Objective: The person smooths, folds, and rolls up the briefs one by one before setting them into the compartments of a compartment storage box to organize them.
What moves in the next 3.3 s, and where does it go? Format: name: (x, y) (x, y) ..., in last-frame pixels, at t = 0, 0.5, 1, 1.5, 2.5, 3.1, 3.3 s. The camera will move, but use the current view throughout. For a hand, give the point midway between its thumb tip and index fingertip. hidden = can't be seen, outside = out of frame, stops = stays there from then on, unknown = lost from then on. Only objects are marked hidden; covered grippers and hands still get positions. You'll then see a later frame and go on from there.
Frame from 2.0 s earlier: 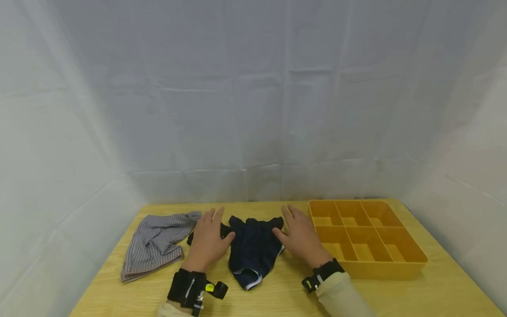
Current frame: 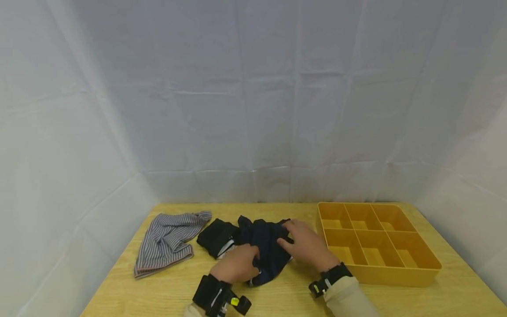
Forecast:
navy blue briefs with white waistband: (264, 247) (265, 241) (264, 239) (264, 239) (265, 239) (263, 239) (261, 236)
left hand: (253, 263) (251, 240) (252, 231) (253, 233) (249, 231) (228, 223) (220, 219)
right hand: (273, 230) (257, 246) (259, 254) (262, 256) (266, 250) (281, 234) (284, 229)

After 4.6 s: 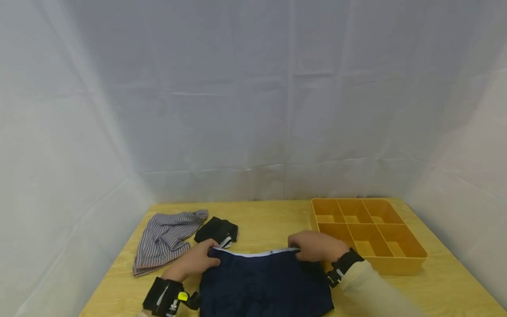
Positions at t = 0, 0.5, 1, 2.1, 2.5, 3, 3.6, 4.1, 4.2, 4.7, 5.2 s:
navy blue briefs with white waistband: (264, 284) (259, 285) (260, 279) (259, 275) (257, 275) (257, 275) (256, 274) (255, 273) (253, 272) (251, 277) (259, 276)
left hand: (215, 252) (212, 249) (220, 262) (220, 254) (216, 250) (214, 256) (211, 267) (206, 293) (203, 289) (202, 261) (206, 245)
right hand: (287, 251) (285, 265) (283, 256) (283, 256) (283, 255) (283, 254) (283, 258) (279, 291) (279, 286) (255, 276) outside

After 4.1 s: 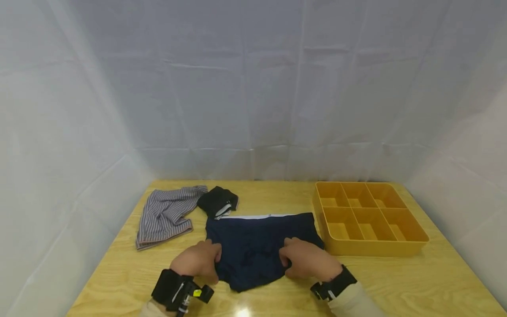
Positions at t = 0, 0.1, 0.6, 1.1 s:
left hand: (210, 267) (207, 264) (205, 238) (208, 223)
right hand: (279, 266) (280, 262) (257, 252) (193, 293)

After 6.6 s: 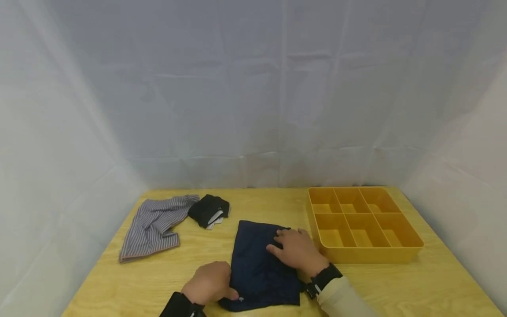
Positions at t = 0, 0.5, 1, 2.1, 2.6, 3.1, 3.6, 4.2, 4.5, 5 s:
navy blue briefs with white waistband: (260, 266) (260, 269) (255, 257) (259, 258) (263, 262) (263, 262) (263, 259) (263, 255) (262, 254) (262, 250)
left hand: (227, 286) (216, 281) (208, 232) (230, 270) (236, 259) (236, 259) (240, 282) (246, 285) (241, 279) (235, 266)
right hand: (264, 242) (274, 248) (277, 263) (281, 269) (279, 257) (282, 259) (278, 276) (278, 275) (279, 271) (279, 268)

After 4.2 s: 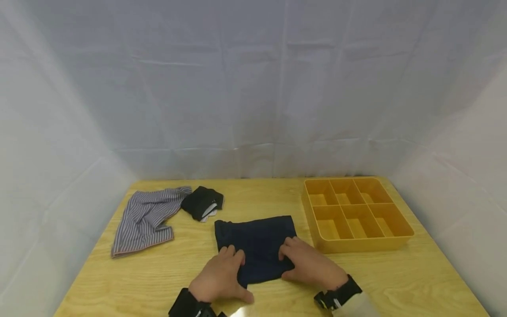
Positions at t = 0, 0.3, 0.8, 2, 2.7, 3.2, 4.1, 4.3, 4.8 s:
navy blue briefs with white waistband: (258, 248) (257, 247) (257, 243) (259, 273) (258, 272) (257, 272) (258, 271) (259, 265) (261, 242)
left hand: (242, 277) (237, 272) (231, 258) (230, 246) (230, 253) (229, 253) (230, 250) (228, 255) (246, 262)
right hand: (273, 266) (274, 262) (274, 260) (272, 251) (272, 266) (272, 267) (272, 291) (275, 270) (263, 262)

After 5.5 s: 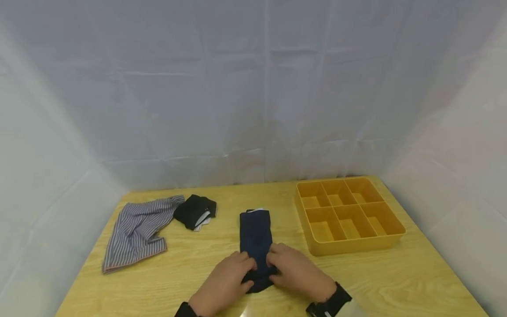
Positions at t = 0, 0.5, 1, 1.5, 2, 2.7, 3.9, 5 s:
navy blue briefs with white waistband: (256, 248) (257, 248) (259, 249) (258, 247) (260, 254) (261, 253) (257, 257) (260, 260)
right hand: (263, 270) (261, 282) (259, 274) (255, 277) stops

